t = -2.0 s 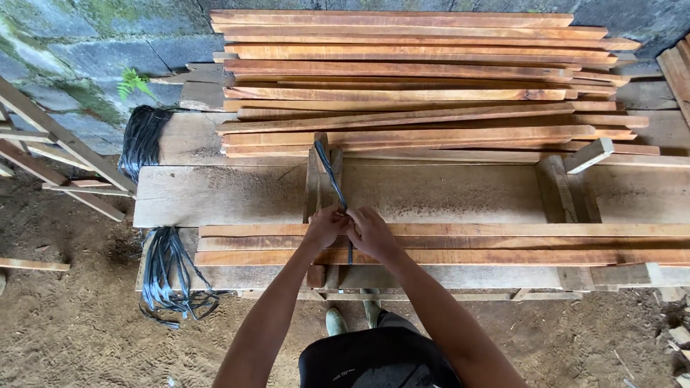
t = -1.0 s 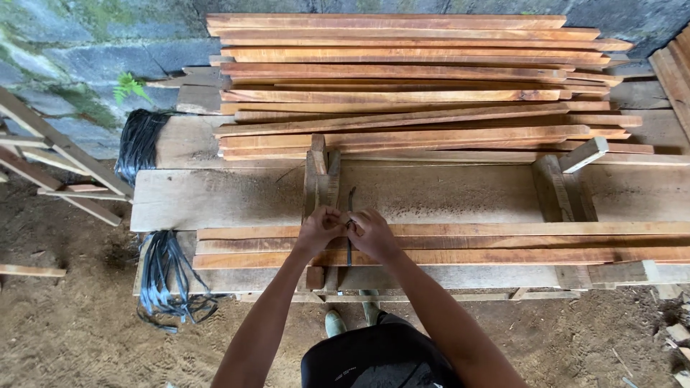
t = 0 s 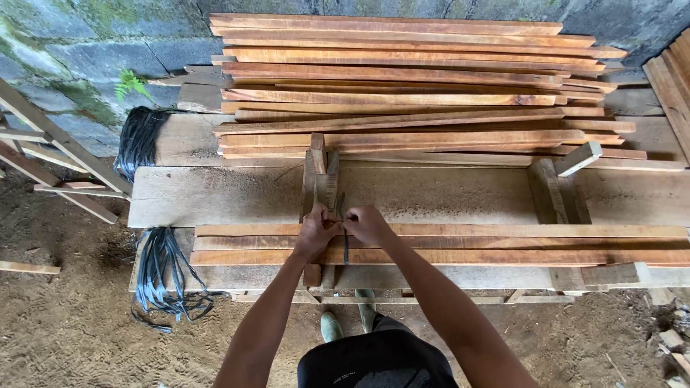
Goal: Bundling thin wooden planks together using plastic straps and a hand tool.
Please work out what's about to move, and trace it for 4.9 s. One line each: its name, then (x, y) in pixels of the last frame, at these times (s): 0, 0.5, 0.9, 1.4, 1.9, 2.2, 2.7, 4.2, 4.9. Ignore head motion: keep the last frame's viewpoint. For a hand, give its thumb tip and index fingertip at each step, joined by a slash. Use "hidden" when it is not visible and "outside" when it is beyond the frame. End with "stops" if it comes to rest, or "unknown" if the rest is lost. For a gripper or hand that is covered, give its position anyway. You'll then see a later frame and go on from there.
left hand: (339, 225)/(325, 219) (341, 224)/(340, 220) (348, 228)/(340, 223) (348, 221)/(339, 222) (346, 226)/(337, 224) (348, 233)/(341, 230) (339, 219)/(331, 234) (322, 216)/(329, 209) (310, 239)/(308, 220)
right hand: (344, 220)/(352, 230) (352, 217)/(353, 223) (350, 219)/(350, 228) (343, 215)/(350, 217) (351, 215)/(351, 217) (350, 213)/(355, 219) (353, 207)/(356, 214) (355, 205)/(360, 202) (366, 230)/(374, 215)

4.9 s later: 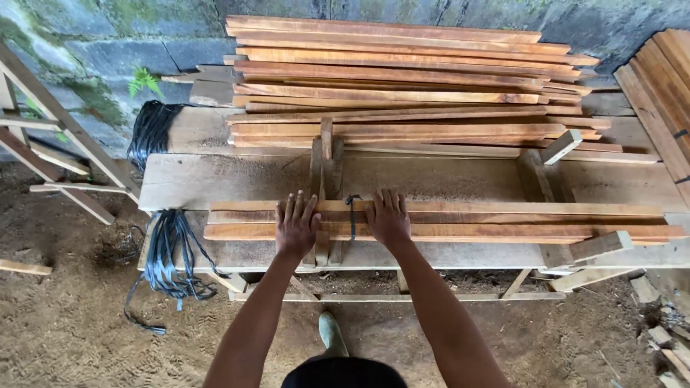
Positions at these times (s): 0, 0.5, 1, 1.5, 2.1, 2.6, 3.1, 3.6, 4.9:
bundle of thin wooden planks: (442, 223) (442, 206) (439, 217) stops
black plastic strap: hidden hidden hidden hidden (197, 225) (191, 221) (178, 228) (221, 230) (388, 249)
left hand: (317, 214)/(314, 198) (316, 224)/(313, 199) (309, 240)/(314, 207) (304, 249)/(308, 217) (226, 248)/(226, 244) (212, 238)/(213, 232) (205, 242)/(205, 235) (272, 251)/(276, 247) (343, 236)/(357, 238)
right hand: (368, 208)/(376, 195) (368, 216)/(377, 193) (324, 201)/(340, 207) (292, 209)/(309, 205) (293, 210)/(307, 208) (298, 210)/(312, 204) (298, 209)/(313, 204) (285, 217)/(281, 244) (460, 269)/(453, 265)

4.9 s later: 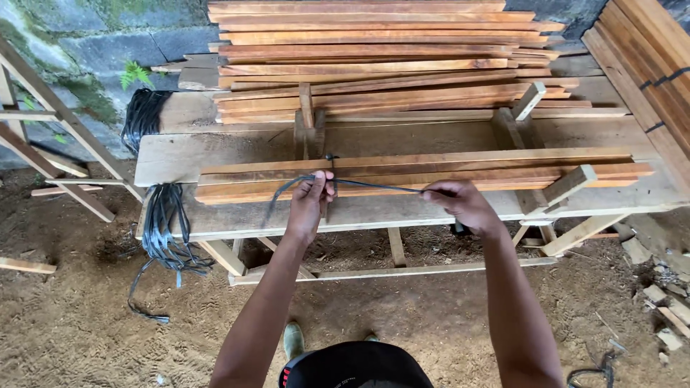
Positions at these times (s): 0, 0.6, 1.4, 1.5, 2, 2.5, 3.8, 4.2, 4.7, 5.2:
black plastic strap: (361, 183) (394, 184) (424, 125) (418, 114) (432, 97) (463, 96) (490, 128) (490, 136) (487, 141) (479, 149)
left hand: (320, 172)/(334, 176) (410, 185)/(418, 188) (394, 116)/(402, 120) (381, 102)/(388, 106) (370, 85)/(377, 88) (395, 89)/(402, 90) (471, 128)/(472, 136) (467, 165)/(457, 153) (481, 172)/(467, 147) (483, 191)/(468, 150)
right hand: (426, 196)/(420, 194) (419, 204)/(423, 163) (451, 134)/(446, 133) (460, 130)/(456, 129) (507, 115)/(504, 112) (543, 106)/(544, 105) (511, 130)/(507, 127) (502, 137)/(500, 137) (496, 144)/(496, 146) (488, 149)/(488, 151)

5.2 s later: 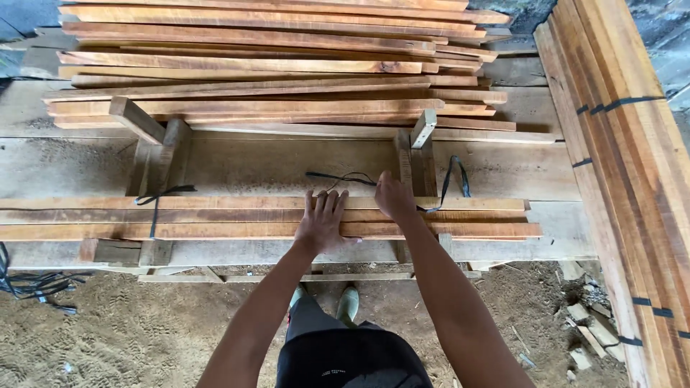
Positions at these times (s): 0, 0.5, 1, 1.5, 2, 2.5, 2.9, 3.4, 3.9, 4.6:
black plastic strap: (372, 183) (372, 189) (382, 199) (378, 199) (377, 207) (385, 208) (384, 215) (389, 231) (388, 193) (402, 197)
left hand: (358, 240)/(345, 191) (340, 272)/(358, 258) (369, 240)/(362, 237) (365, 241)/(363, 239) (357, 258)/(368, 251) (357, 260)/(359, 254) (357, 268)/(360, 258) (384, 286)/(385, 286) (391, 209)/(392, 211) (379, 174)/(381, 176)
right hand: (382, 185)/(384, 186) (377, 188)/(377, 187) (379, 192)/(383, 194) (374, 182)/(383, 188) (377, 184)/(383, 187) (389, 240)/(392, 219) (385, 262)/(391, 237) (402, 211)/(399, 206) (407, 180)/(406, 169) (423, 168)/(419, 165)

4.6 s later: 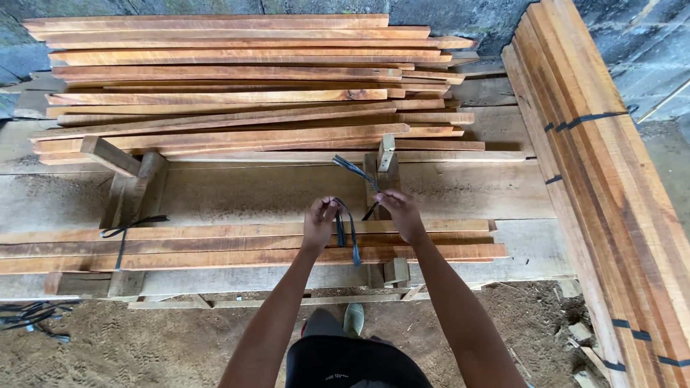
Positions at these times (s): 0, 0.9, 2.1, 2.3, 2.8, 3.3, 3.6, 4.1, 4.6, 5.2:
left hand: (335, 202)/(337, 204) (338, 207)/(335, 187) (358, 224)/(355, 222) (356, 219)/(353, 224) (356, 221)/(354, 224) (357, 223)/(354, 223) (358, 218)/(353, 231) (347, 205)/(348, 203) (342, 206)/(344, 209) (346, 211)/(347, 215)
right hand: (377, 195)/(374, 192) (369, 205)/(368, 203) (358, 196)/(356, 195) (364, 196)/(361, 196) (363, 206)/(363, 204) (359, 209)/(359, 208) (361, 207)/(358, 204) (358, 208)/(355, 204) (357, 193)/(355, 202) (363, 191)/(359, 204)

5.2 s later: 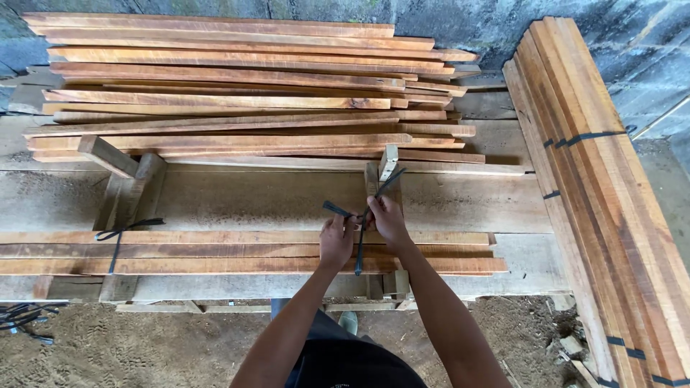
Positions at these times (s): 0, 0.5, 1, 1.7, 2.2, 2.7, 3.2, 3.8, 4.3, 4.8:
left hand: (355, 217)/(354, 221) (354, 213)/(357, 208) (357, 215)/(353, 218) (349, 216)/(348, 222) (356, 224)/(355, 234) (365, 240)/(362, 246) (353, 230)/(357, 242) (350, 224)/(362, 235) (355, 228)/(362, 247) (352, 228)/(361, 245)
right hand: (371, 198)/(366, 210) (362, 203)/(362, 205) (366, 196)/(366, 204) (356, 211)/(362, 217) (362, 203)/(367, 215) (363, 201)/(368, 210) (369, 195)/(358, 195) (364, 189)/(363, 199) (361, 187)/(365, 202) (339, 197)/(347, 211)

